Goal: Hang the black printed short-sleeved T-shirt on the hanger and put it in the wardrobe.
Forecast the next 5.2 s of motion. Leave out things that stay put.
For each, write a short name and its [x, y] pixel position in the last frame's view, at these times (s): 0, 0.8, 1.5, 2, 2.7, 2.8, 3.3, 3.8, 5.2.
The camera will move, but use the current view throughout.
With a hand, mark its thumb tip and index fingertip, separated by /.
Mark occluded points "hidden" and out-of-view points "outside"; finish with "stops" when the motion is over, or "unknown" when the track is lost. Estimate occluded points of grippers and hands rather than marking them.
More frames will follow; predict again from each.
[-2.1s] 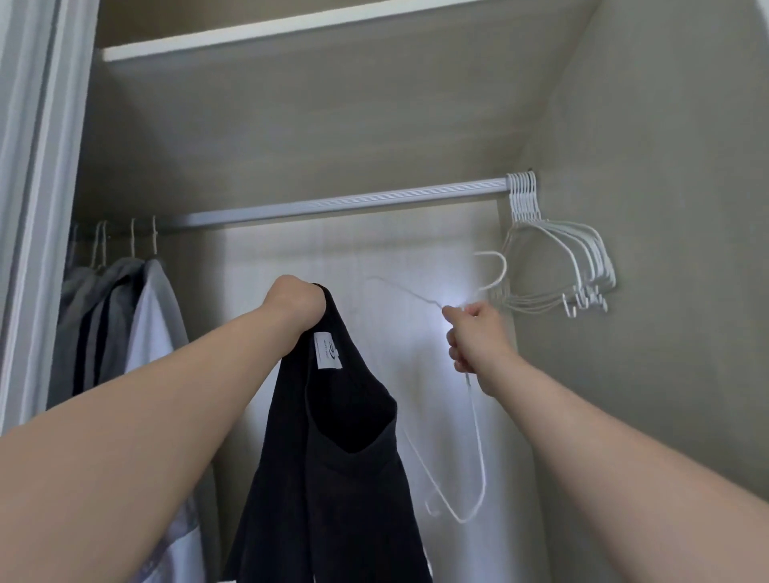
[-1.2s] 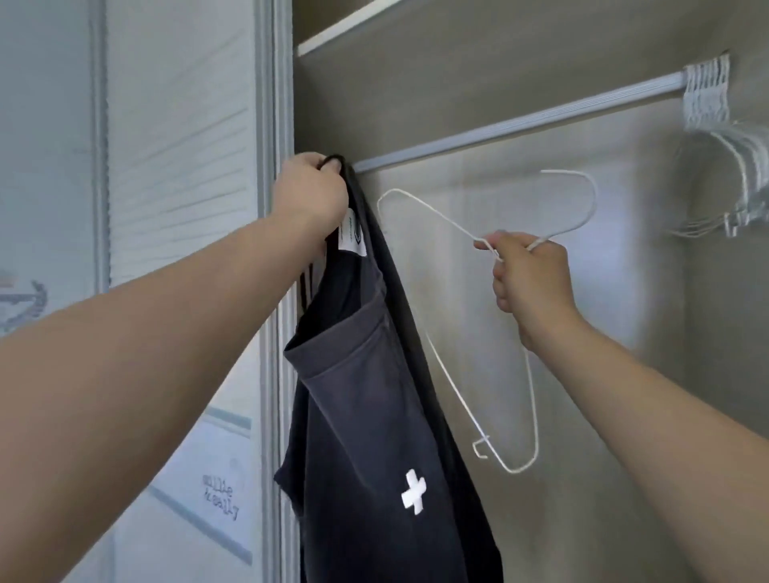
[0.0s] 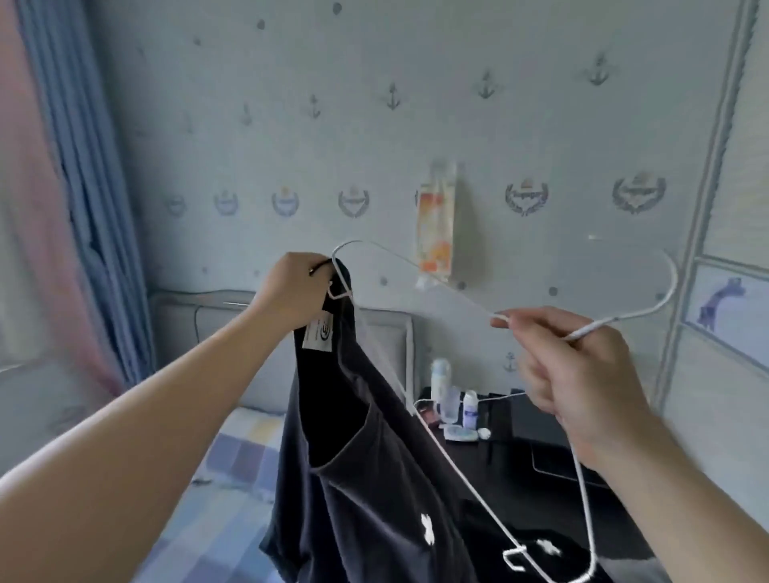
black printed T-shirt: [373, 481] outside outside outside outside outside outside outside outside
white wire hanger: [511, 337] outside outside outside outside outside [111, 574] outside outside
left hand: [322, 268]/[331, 292] [97, 546]/[107, 564] outside outside outside outside outside outside outside
right hand: [511, 314]/[492, 320] outside outside outside [132, 538]/outside [125, 550]/outside outside outside outside

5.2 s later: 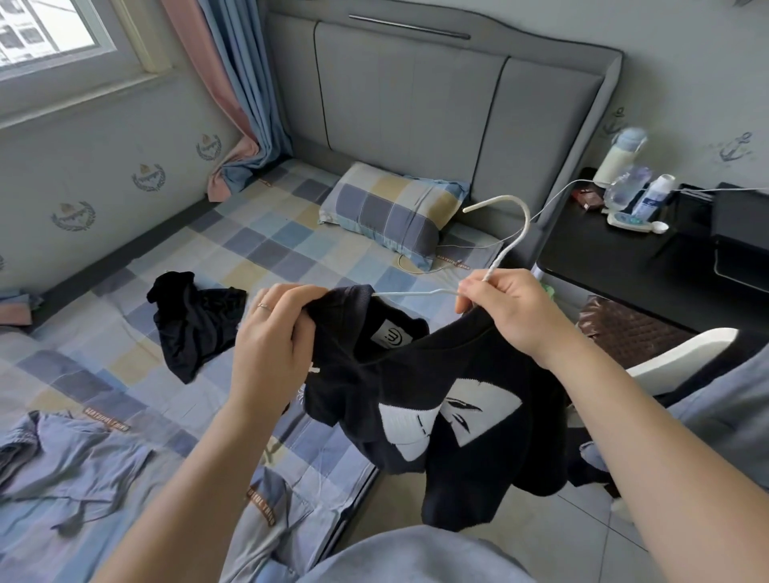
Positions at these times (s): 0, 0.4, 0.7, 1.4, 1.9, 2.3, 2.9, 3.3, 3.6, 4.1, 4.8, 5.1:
black printed T-shirt: [433, 403] [430, 424] [414, 418] [398, 419] [402, 446] [406, 433] [404, 417] [374, 403] [376, 405] [388, 406] [389, 391] [385, 392]
white wire hanger: [469, 292] [467, 336] [448, 329] [455, 336] [445, 341] [444, 344] [425, 325] [369, 291] [350, 288] [374, 300] [376, 284] [398, 292]
left hand: [293, 309]/[314, 291] [303, 321]/[330, 313] [333, 324]/[359, 327] [259, 328]/[279, 319] [336, 337]/[332, 358] [347, 342]/[356, 342] [337, 326]/[349, 321] [284, 312]/[281, 309] [275, 319]/[267, 316] [292, 327]/[302, 327] [290, 314]/[304, 303] [302, 311]/[317, 302]
right hand: [460, 278]/[457, 312] [451, 335]/[492, 354] [436, 320]/[458, 350] [443, 331]/[469, 366] [433, 334]/[451, 369] [436, 337]/[458, 372] [418, 331]/[418, 329] [496, 368]/[484, 370] [482, 358]/[482, 355] [498, 360]/[509, 368] [505, 340]/[506, 326] [503, 336]/[495, 326]

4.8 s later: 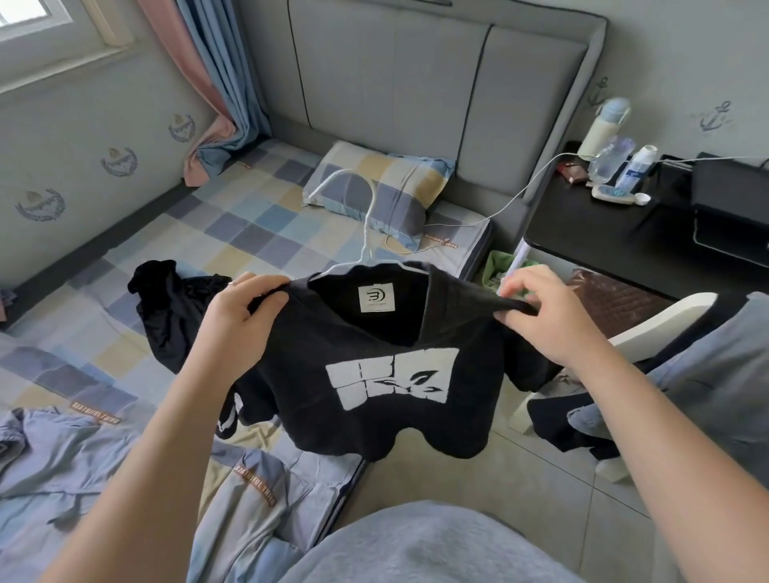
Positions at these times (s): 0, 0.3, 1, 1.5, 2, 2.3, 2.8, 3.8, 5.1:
black printed T-shirt: [384, 367] [379, 367] [385, 405] [382, 391] [414, 368] [440, 376] [565, 463] outside outside
white wire hanger: [367, 261] [390, 267] [387, 287] [382, 274] [415, 271] [481, 299] [726, 388] outside hidden
left hand: [281, 294]/[294, 283] [292, 290]/[307, 280] [299, 301]/[311, 291] [295, 297]/[306, 287] [330, 288]/[343, 277] [382, 293]/[404, 284] [516, 319]/[541, 317] outside outside
right hand: [496, 312]/[497, 298] [495, 308]/[487, 298] [489, 357]/[485, 356] [517, 349]/[508, 347] [537, 353]/[549, 353] [548, 357]/[553, 334] [751, 433]/[742, 465] outside unknown

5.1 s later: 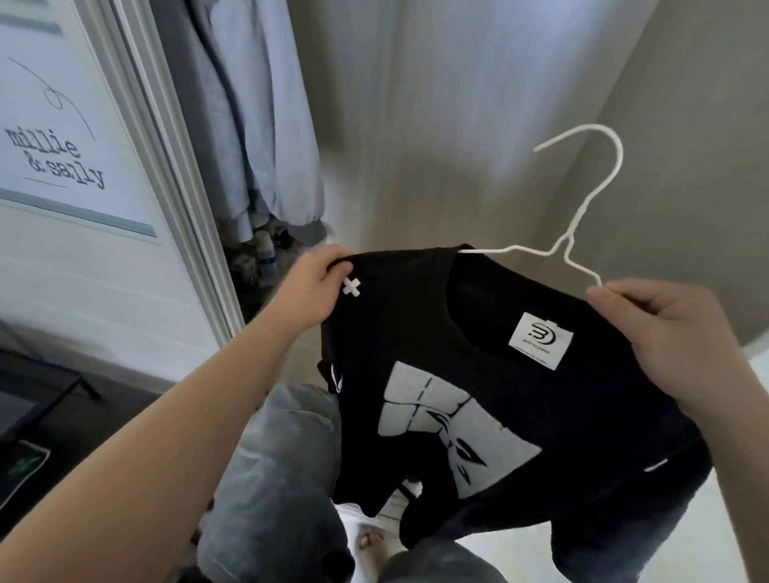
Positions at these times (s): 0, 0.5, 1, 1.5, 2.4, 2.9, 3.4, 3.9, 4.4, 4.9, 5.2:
black printed T-shirt: [481, 409] [500, 251] outside outside outside outside outside outside hidden hidden hidden
white wire hanger: [562, 250] outside outside outside outside outside outside outside hidden hidden hidden
left hand: [346, 263]/[361, 267] [462, 76]/[466, 56] outside outside outside outside outside outside unknown
right hand: [598, 286]/[579, 298] [636, 69]/[613, 65] outside outside outside outside outside outside unknown

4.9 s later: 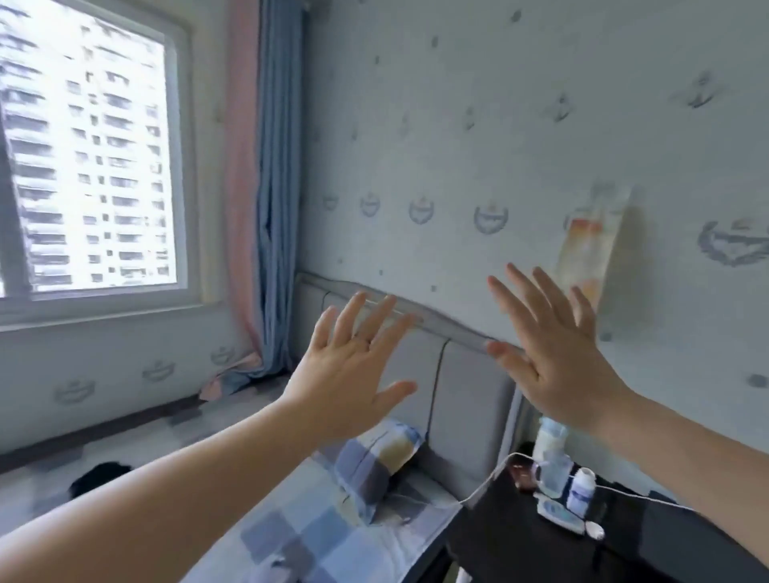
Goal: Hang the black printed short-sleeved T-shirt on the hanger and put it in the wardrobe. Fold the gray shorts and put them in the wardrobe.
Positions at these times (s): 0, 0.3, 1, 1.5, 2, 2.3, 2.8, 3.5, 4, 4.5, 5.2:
gray shorts: hidden outside outside outside outside outside outside outside outside outside [61, 575]
left hand: [415, 376]/[408, 303] [210, 477]/[195, 424] outside outside outside outside outside outside outside outside [40, 552]/[46, 562]
right hand: [493, 340]/[487, 283] [269, 440]/[276, 406] outside outside outside outside outside outside outside [96, 560]/[94, 562] [18, 460]/[12, 462]

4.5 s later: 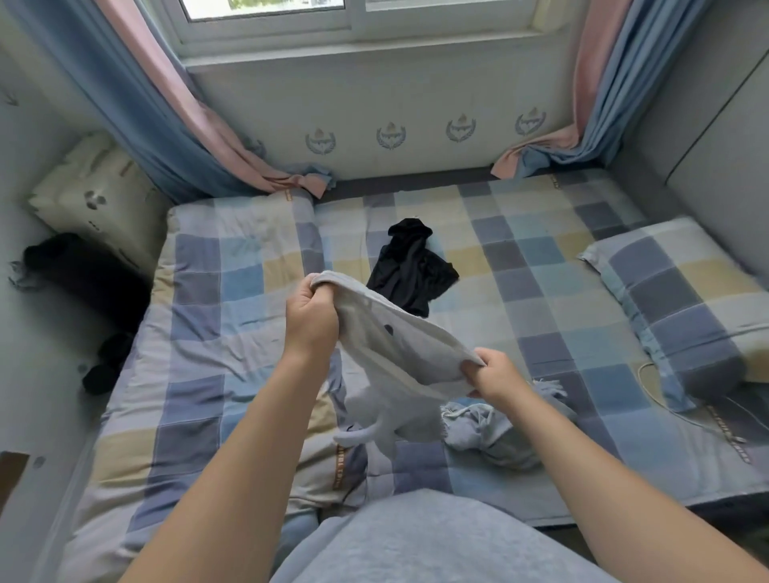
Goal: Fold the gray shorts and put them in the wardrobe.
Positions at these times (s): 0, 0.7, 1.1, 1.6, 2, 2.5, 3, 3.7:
gray shorts: [396, 361] [446, 388] [410, 404] [425, 381] [456, 356] [412, 408] [432, 405] [419, 438]
left hand: [326, 284]/[344, 286] [430, 355]/[431, 363] [410, 318]/[423, 326] [418, 338]/[402, 323] [431, 362]/[440, 349] [395, 343]/[406, 360] [382, 365]/[368, 364] [407, 373]/[415, 371]
right hand: [463, 368]/[466, 377] [426, 263]/[422, 265] [422, 405]/[426, 366] [461, 336]/[443, 334] [492, 285]/[476, 280] [439, 371]/[437, 377] [456, 323]/[458, 326] [452, 382]/[465, 390]

